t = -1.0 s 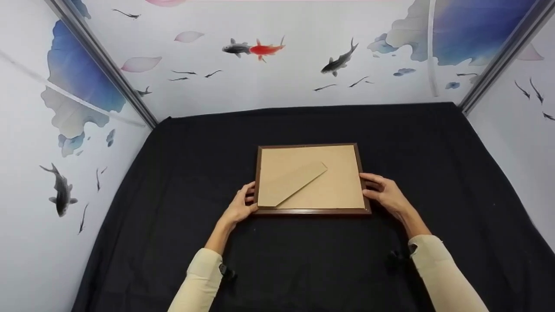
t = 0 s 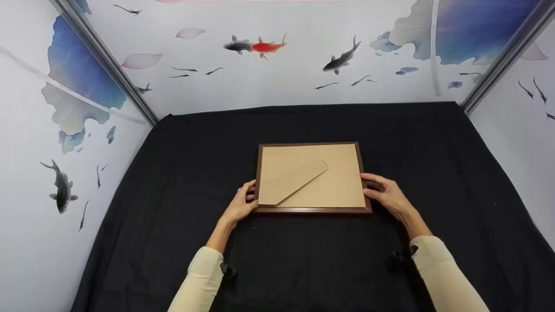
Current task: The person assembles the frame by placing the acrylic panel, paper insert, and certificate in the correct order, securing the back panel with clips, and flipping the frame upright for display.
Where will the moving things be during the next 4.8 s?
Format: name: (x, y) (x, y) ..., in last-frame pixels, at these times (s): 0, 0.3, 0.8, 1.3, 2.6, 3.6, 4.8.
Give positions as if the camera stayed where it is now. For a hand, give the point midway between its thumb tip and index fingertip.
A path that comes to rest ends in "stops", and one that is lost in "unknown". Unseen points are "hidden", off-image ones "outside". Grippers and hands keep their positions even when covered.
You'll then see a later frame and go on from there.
right hand: (365, 183) (365, 184) (365, 184) (363, 181) (349, 156) (362, 167) (361, 173)

